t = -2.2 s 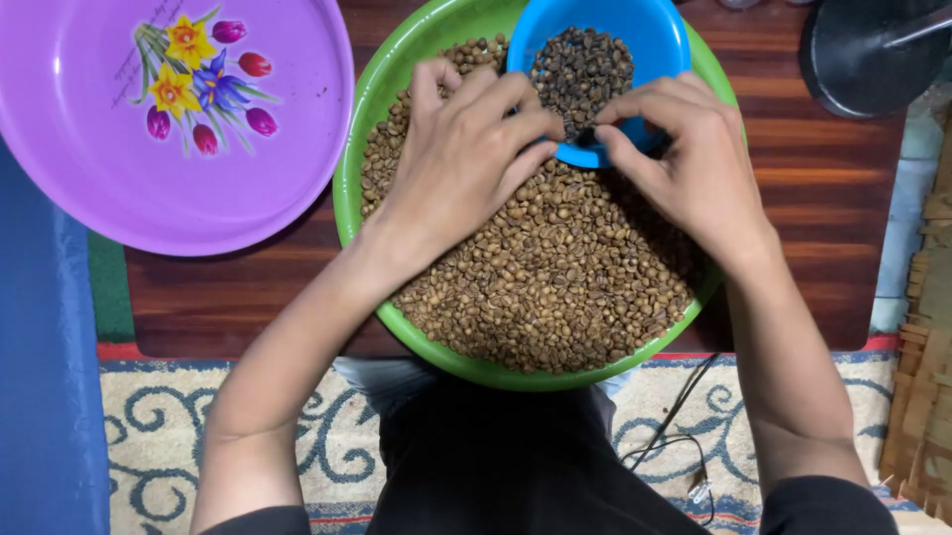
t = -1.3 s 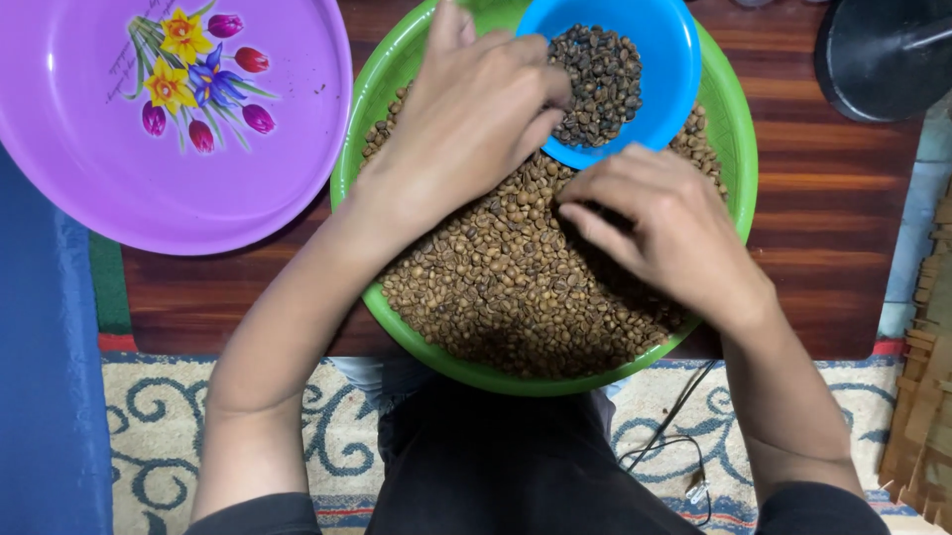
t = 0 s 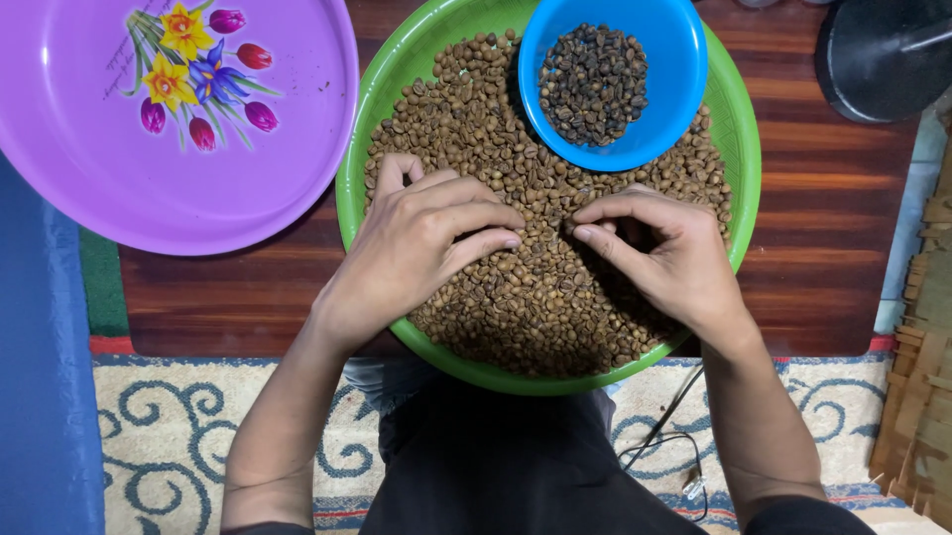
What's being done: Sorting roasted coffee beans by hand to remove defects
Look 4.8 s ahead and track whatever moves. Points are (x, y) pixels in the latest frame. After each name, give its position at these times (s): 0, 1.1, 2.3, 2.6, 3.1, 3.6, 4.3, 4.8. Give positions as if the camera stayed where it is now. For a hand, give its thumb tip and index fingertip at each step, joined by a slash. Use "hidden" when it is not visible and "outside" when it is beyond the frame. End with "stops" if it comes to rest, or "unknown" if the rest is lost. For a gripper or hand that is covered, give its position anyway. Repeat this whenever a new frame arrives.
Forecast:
dark coffee bean: (568, 226) (582, 220) (610, 116) hidden hidden hidden hidden hidden
left hand: (519, 246)/(522, 224) (516, 238)/(532, 225) (589, 125)/(589, 106) (587, 113)/(574, 114) (604, 169)/(601, 144) (518, 221)/(508, 207) (497, 218)/(496, 199) (523, 207)/(521, 184)
right hand: (579, 235)/(576, 219) (587, 234)/(589, 218) (618, 127)/(618, 110) (606, 119)/(605, 102) (613, 175)/(618, 158) (557, 231)/(562, 210) (554, 239)/(558, 214) (588, 248)/(602, 232)

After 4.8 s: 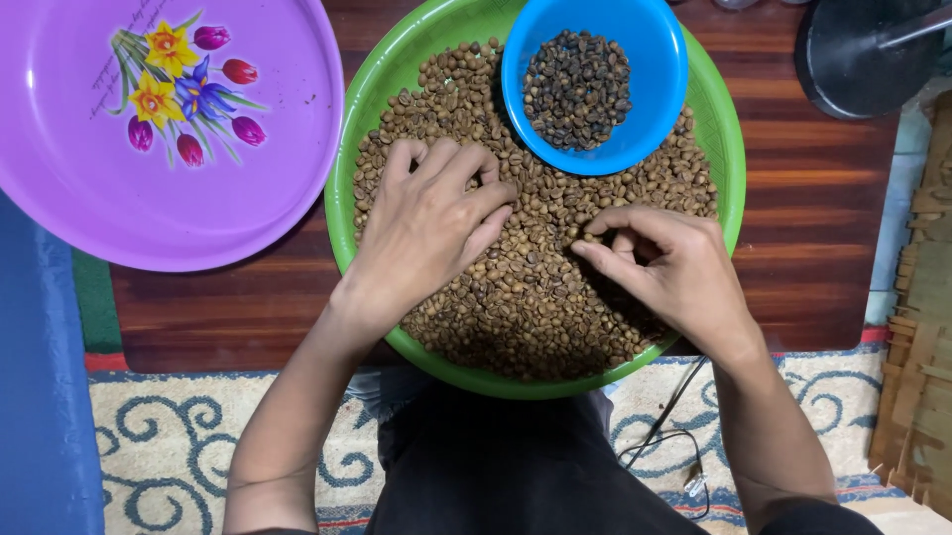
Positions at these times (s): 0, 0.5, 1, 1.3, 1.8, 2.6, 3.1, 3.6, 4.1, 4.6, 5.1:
dark coffee bean: hidden hidden hidden (523, 227) (539, 249) (612, 119) hidden hidden hidden hidden hidden
left hand: (511, 213)/(508, 190) (518, 220)/(518, 191) (515, 227)/(519, 212) (514, 243)/(521, 218) (536, 253)/(535, 239) (569, 304)/(561, 227) (565, 281)/(562, 259) (521, 286)/(517, 218) (526, 348)/(512, 228) (505, 270)/(508, 200) (499, 288)/(498, 243)
right hand: (577, 252)/(590, 235) (557, 243)/(559, 214) (568, 236)/(581, 218) (599, 234)/(598, 215) (540, 266)/(545, 235) (613, 131)/(623, 111) (624, 177)/(629, 153) (607, 273)/(602, 233) (620, 324)/(619, 235) (596, 264)/(585, 214) (545, 302)/(550, 269)

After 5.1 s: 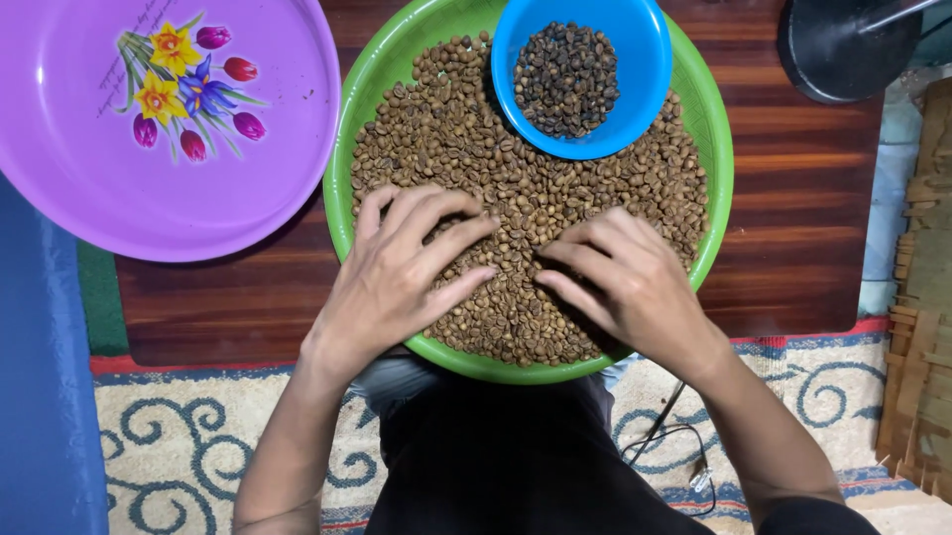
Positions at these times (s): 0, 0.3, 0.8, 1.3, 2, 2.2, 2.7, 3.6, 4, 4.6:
dark coffee bean: hidden hidden hidden hidden hidden hidden hidden (601, 208) (604, 98) hidden
left hand: (495, 269)/(492, 225) (488, 284)/(480, 246) (475, 261)/(474, 230) (459, 312)/(455, 243) (485, 226)/(482, 204) (496, 239)/(490, 208) (518, 262)/(513, 224) (532, 269)/(533, 235) (521, 235)/(521, 211) (500, 267)/(493, 233)
right hand: (539, 283)/(544, 250) (531, 269)/(537, 234) (532, 258)/(540, 237) (501, 336)/(492, 269) (586, 258)/(569, 224) (604, 251)/(585, 217) (557, 272)/(557, 241) (609, 220)/(612, 197) (602, 108)/(608, 96) (575, 136)/(583, 123)

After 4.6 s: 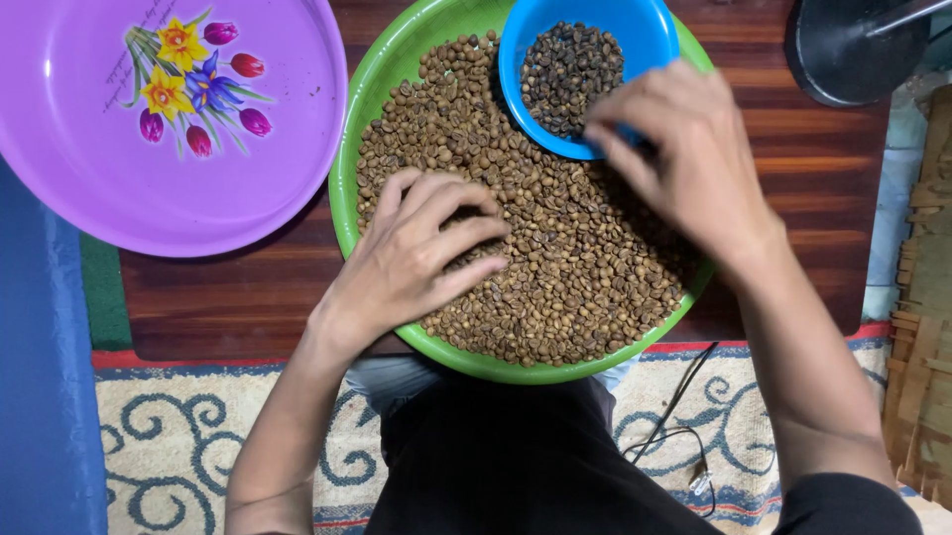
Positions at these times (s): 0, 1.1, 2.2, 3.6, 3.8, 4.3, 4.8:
left hand: (507, 264)/(501, 230) (500, 272)/(497, 249) (566, 107)/(553, 93) (590, 359)/(588, 329) (566, 306)/(571, 306) (500, 247)/(521, 241) (488, 256)/(481, 224)
right hand: (585, 134)/(593, 121) (533, 272)/(530, 247) (594, 253)/(588, 226) (643, 293)/(638, 230) (619, 280)/(615, 223) (596, 288)/(568, 245) (632, 203)/(632, 172)

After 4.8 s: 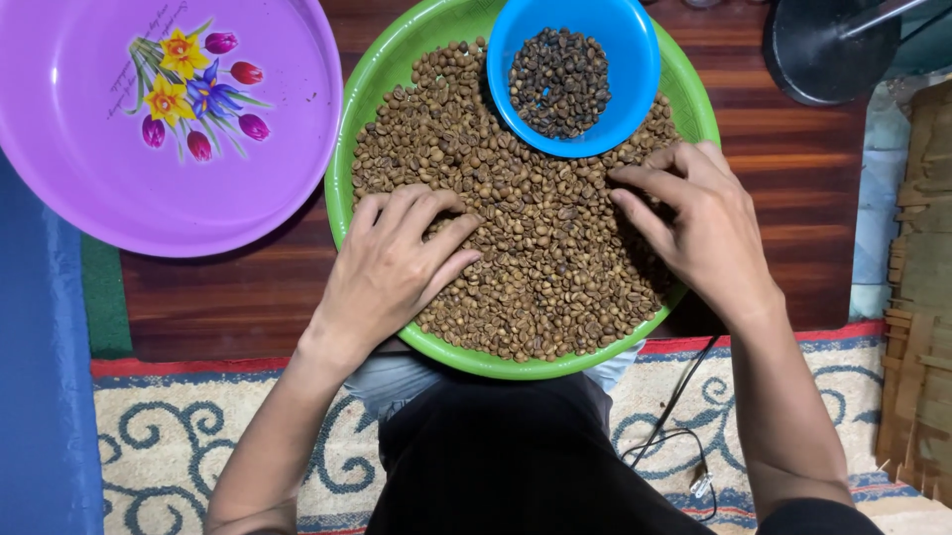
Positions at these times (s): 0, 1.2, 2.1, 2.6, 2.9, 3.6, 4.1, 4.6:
dark coffee bean: (611, 183) (587, 105) hidden hidden hidden hidden hidden hidden
left hand: (479, 253)/(471, 222) (481, 248)/(446, 159) (468, 246)/(457, 203) (384, 177)/(380, 149) (390, 208)/(402, 171) (482, 269)/(471, 213) (464, 247)/(451, 189) (456, 188)/(453, 161)
right hand: (616, 200)/(616, 170) (587, 114)/(590, 97) (473, 169)/(476, 150) (405, 223)/(404, 162) (435, 223)/(428, 181) (513, 255)/(506, 224) (533, 257)/(526, 226) (534, 262)/(523, 227)

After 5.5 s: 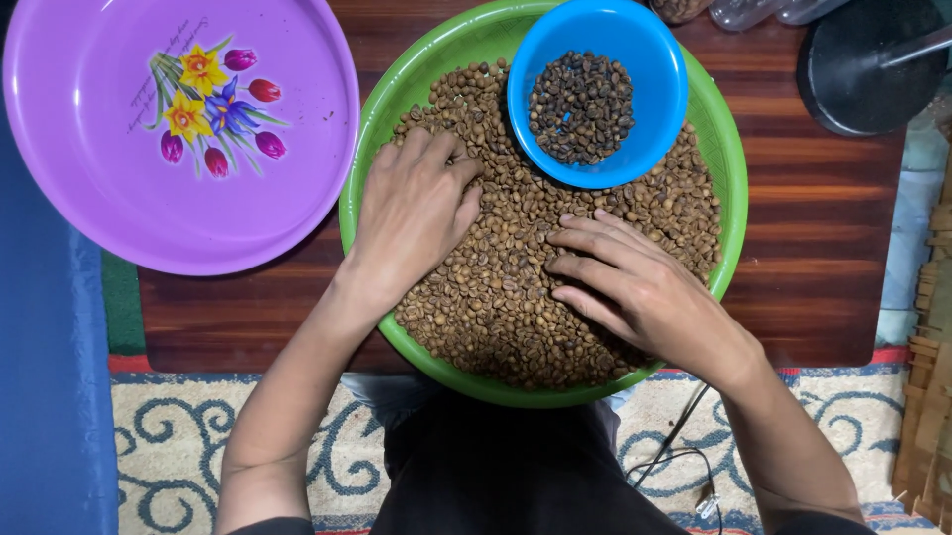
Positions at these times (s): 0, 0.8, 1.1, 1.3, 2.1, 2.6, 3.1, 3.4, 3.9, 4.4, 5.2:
brown coffee bean: hidden (488, 211) (510, 249) (508, 257) hidden hidden hidden hidden hidden hidden hidden
left hand: (478, 190)/(469, 169) (484, 218)/(487, 209) (507, 258)/(507, 244) (500, 261)/(513, 247) (460, 216)/(469, 196) (478, 212)/(478, 192) (496, 219)/(493, 195) (463, 241)/(460, 198) (490, 302)/(478, 211) (473, 263)/(489, 177) (475, 277)/(461, 218)
right hand: (557, 298)/(548, 266) (550, 279)/(546, 260) (518, 271)/(516, 241) (515, 263)/(508, 254) (592, 146)/(591, 132) (570, 188)/(572, 164) (590, 263)/(583, 228) (629, 287)/(625, 228) (590, 309)/(599, 205) (560, 284)/(528, 181) (590, 280)/(568, 237)

